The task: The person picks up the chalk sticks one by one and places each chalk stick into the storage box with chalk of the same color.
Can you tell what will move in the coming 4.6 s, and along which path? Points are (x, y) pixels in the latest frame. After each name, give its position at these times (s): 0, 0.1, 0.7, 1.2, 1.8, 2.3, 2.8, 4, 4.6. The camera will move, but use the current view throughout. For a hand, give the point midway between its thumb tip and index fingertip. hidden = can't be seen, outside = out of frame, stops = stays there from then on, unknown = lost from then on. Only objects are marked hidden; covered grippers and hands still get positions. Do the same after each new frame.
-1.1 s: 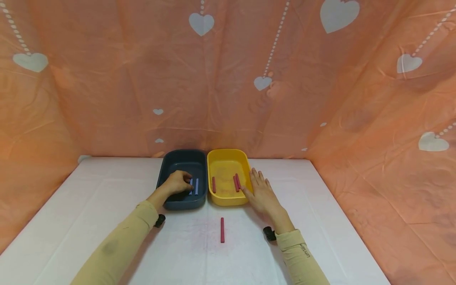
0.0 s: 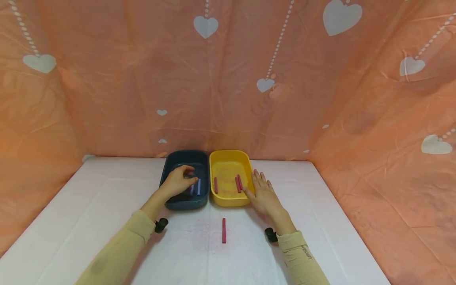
red chalk stick: (224, 230) (224, 230) (224, 230) (224, 230) (224, 230) (224, 229) (224, 230) (225, 229) (228, 215)
left hand: (193, 174) (195, 174) (207, 184) (220, 201) (225, 219) (226, 228) (225, 230) (228, 223) (230, 205)

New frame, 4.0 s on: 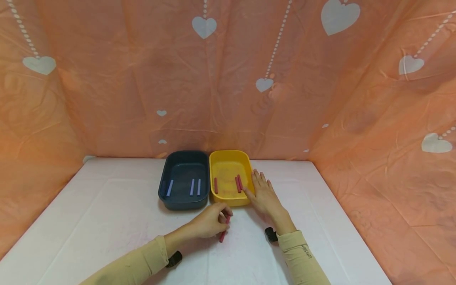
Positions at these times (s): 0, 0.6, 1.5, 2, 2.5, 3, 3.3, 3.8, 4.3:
red chalk stick: (224, 230) (228, 215) (230, 184) (231, 187) stops
left hand: (228, 223) (229, 205) (229, 174) (231, 178) (232, 180) (230, 181) (229, 182) (229, 183) (230, 178)

